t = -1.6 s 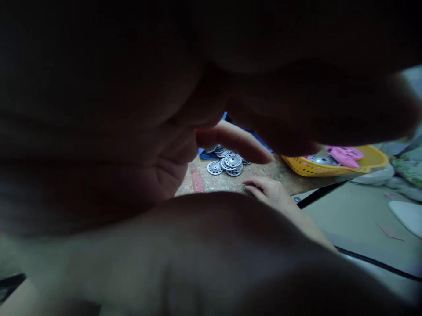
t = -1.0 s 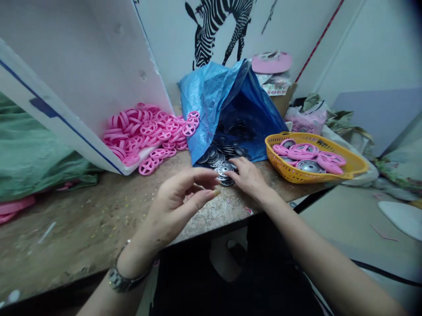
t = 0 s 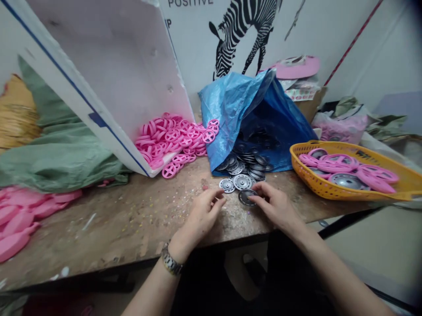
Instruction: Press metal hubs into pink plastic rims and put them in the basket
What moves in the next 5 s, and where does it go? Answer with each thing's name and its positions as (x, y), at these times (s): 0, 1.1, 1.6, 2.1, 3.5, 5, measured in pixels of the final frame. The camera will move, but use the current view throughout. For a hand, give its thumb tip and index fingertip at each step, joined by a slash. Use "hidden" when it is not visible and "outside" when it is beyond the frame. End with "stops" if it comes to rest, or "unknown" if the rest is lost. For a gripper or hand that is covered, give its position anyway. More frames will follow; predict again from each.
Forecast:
silver metal hub: (248, 197) (253, 199) (240, 209) (243, 207) (246, 226) (249, 237)
pink plastic rim: (171, 169) (186, 178) (230, 218) (233, 211) (239, 238) (249, 227)
left hand: (222, 198)/(226, 192) (186, 183)/(187, 185) (224, 229)/(231, 223) (240, 218)/(238, 211) (228, 223)/(238, 220) (246, 230)/(251, 232)
right hand: (251, 194)/(250, 192) (254, 199)/(254, 201) (242, 207)/(240, 206) (245, 207)/(247, 202) (250, 220)/(248, 220) (251, 230)/(247, 232)

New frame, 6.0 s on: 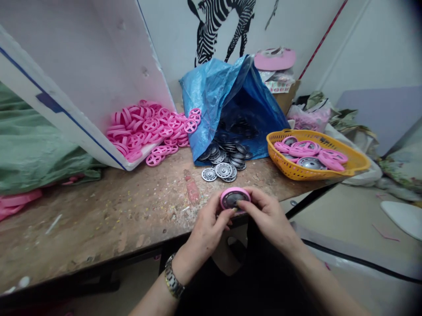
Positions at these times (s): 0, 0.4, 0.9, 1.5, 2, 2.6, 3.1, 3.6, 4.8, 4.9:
silver metal hub: (234, 200) (324, 144) hidden hidden hidden hidden hidden hidden hidden hidden
pink plastic rim: (235, 196) (327, 142) (329, 149) stops
silver metal hub: (224, 170) (224, 170) (222, 169) (229, 170) (233, 183) (231, 183) (235, 180) (220, 184) (221, 201) (221, 201)
pink plastic rim: hidden hidden hidden hidden hidden hidden (185, 163) (210, 188) (221, 195) (222, 195)
left hand: (232, 210)/(232, 195) (210, 200)/(212, 193) (211, 202)/(215, 196) (205, 175)/(209, 172) (204, 160)/(205, 161) (160, 154)/(160, 153) (181, 172)/(182, 174) (201, 197)/(210, 193) (220, 202)/(224, 198) (220, 202)/(224, 196)
right hand: (241, 199)/(236, 195) (322, 136)/(325, 127) (222, 177)/(220, 164) (231, 173)/(225, 171) (234, 187)/(229, 185) (233, 188)/(230, 186) (236, 182)/(233, 183) (222, 181)/(221, 182) (222, 197)/(223, 198) (222, 195)/(223, 197)

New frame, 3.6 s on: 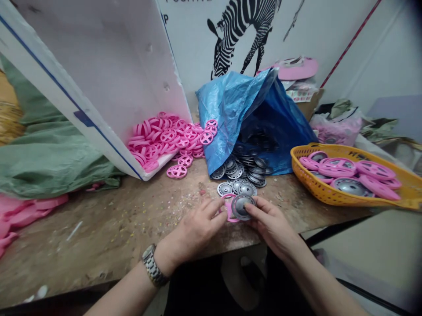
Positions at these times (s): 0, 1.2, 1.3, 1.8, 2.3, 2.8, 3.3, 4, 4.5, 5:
silver metal hub: (243, 207) (243, 226) (243, 225) (242, 218) (252, 220) (340, 157) (326, 170) stops
pink plastic rim: (230, 208) (243, 218) (243, 217) (242, 214) (251, 215) (341, 154) (326, 173) stops
silver metal hub: (247, 190) (247, 190) (247, 190) (247, 190) (247, 190) (247, 190) (247, 190) (244, 189) (250, 195) (241, 215)
pink plastic rim: (177, 171) (177, 171) (177, 171) (177, 171) (177, 171) (177, 171) (186, 179) (203, 194) (218, 215) (230, 225)
left hand: (220, 218)/(229, 214) (241, 226)/(245, 220) (242, 225)/(245, 217) (244, 227)/(241, 206) (249, 230)/(250, 207) (206, 202)/(210, 195) (184, 176)/(175, 169) (208, 199)/(202, 179) (223, 224)/(217, 195) (235, 231)/(234, 200)
right hand: (245, 203)/(242, 202) (244, 220)/(244, 221) (244, 218)/(245, 220) (245, 221)/(243, 212) (250, 221)/(248, 217) (335, 150)/(339, 149) (274, 196)/(266, 191) (244, 195)/(248, 186) (249, 193)/(255, 193) (239, 213)/(241, 212)

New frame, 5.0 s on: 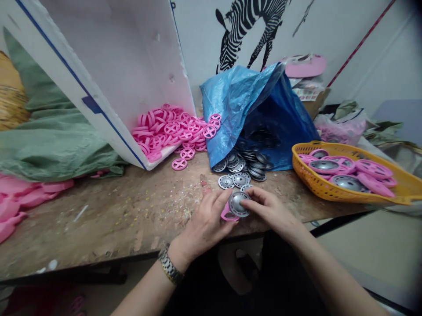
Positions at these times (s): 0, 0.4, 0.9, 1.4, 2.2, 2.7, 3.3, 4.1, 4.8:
silver metal hub: (240, 204) (236, 209) (239, 219) (239, 210) (306, 180) hidden hidden hidden hidden
pink plastic rim: (229, 212) (234, 205) (238, 212) (240, 207) (308, 176) (331, 174) (363, 171) stops
silver metal hub: hidden (250, 192) (250, 192) (250, 192) (250, 192) (250, 192) (251, 194) (259, 195) (238, 209)
pink plastic rim: (179, 164) (179, 164) (179, 164) (179, 164) (179, 164) (179, 164) (179, 164) (194, 167) (236, 219)
left hand: (233, 218)/(234, 189) (238, 219)/(235, 192) (236, 214)/(238, 220) (241, 221)/(241, 199) (235, 211)/(235, 194) (233, 197)/(228, 184) (222, 192)/(220, 187) (200, 172)/(195, 155) (239, 221)/(245, 191)
right hand: (239, 201)/(240, 201) (236, 208)/(236, 204) (238, 219)/(237, 218) (239, 209)/(240, 208) (309, 180)/(306, 173) (323, 172)/(317, 162) (250, 198)/(251, 192) (259, 193)/(258, 195) (236, 203)/(238, 193)

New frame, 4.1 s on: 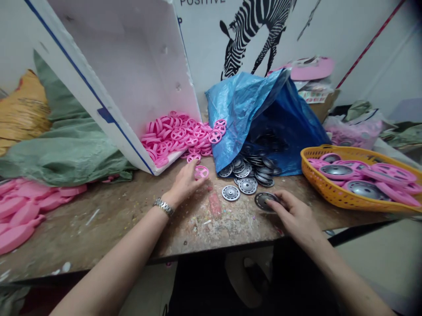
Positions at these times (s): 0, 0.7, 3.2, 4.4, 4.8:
silver metal hub: (267, 202) (245, 216) hidden hidden hidden
pink plastic rim: (200, 172) (243, 227) hidden hidden hidden
silver metal hub: (230, 193) (230, 193) (238, 192) (242, 201) (246, 204)
left hand: (206, 177)/(201, 160) (247, 228)/(252, 197) (240, 200)/(236, 188) (243, 208)/(241, 180) (202, 164)/(193, 156)
right hand: (267, 199)/(266, 201) (243, 210)/(245, 199) (351, 177)/(343, 166) (241, 199)/(241, 201) (250, 205)/(246, 202)

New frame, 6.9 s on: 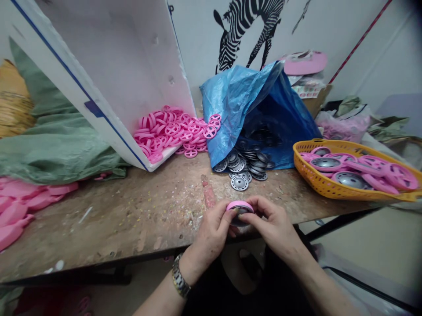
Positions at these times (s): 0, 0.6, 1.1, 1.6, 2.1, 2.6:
silver metal hub: (240, 214) (237, 205) (243, 206) hidden hidden hidden
pink plastic rim: (239, 206) (237, 202) (244, 201) (273, 176) (306, 147) hidden
white foam box: (117, 75) (117, 75) (117, 75) (117, 75) (107, 66) (107, 62)
left hand: (237, 209)/(240, 216) (242, 215)/(240, 196) (243, 216)/(243, 194) (166, 158)/(170, 155) (162, 161)/(164, 162) (147, 143)/(114, 123)
right hand: (241, 214)/(241, 212) (242, 207)/(240, 200) (243, 208)/(242, 203) unknown

